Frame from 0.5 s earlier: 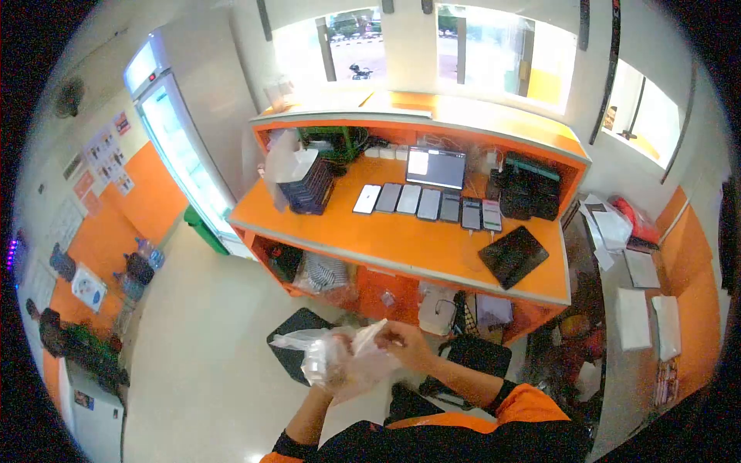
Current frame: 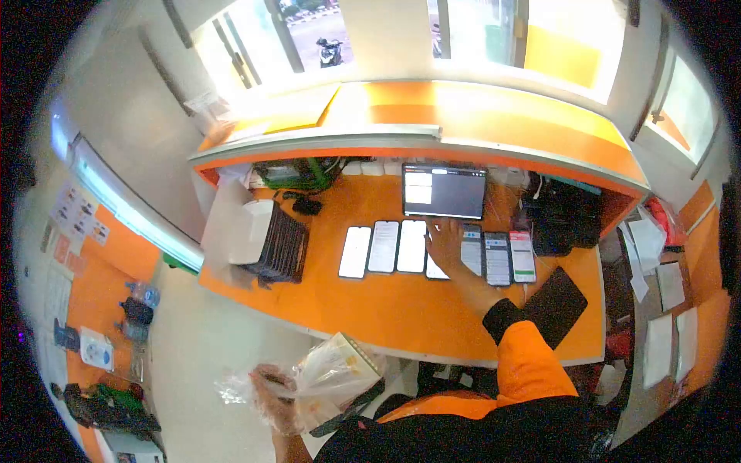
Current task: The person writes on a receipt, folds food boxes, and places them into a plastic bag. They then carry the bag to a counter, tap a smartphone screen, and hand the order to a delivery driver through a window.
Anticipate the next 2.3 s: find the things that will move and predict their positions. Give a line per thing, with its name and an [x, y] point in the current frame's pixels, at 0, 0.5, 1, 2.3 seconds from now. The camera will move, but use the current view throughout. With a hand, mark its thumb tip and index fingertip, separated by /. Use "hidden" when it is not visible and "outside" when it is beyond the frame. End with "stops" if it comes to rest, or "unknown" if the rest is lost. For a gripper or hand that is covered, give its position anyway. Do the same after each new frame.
clear plastic bag with food boxes: [331, 380] [313, 282] [336, 242] [520, 87]
left hand: [249, 372]/[273, 374] [238, 266]/[263, 272] [293, 220]/[318, 218] [346, 205]/[348, 195]
right hand: [429, 235]/[429, 216] [426, 214]/[425, 198] [358, 227]/[354, 205] [533, 70]/[539, 68]

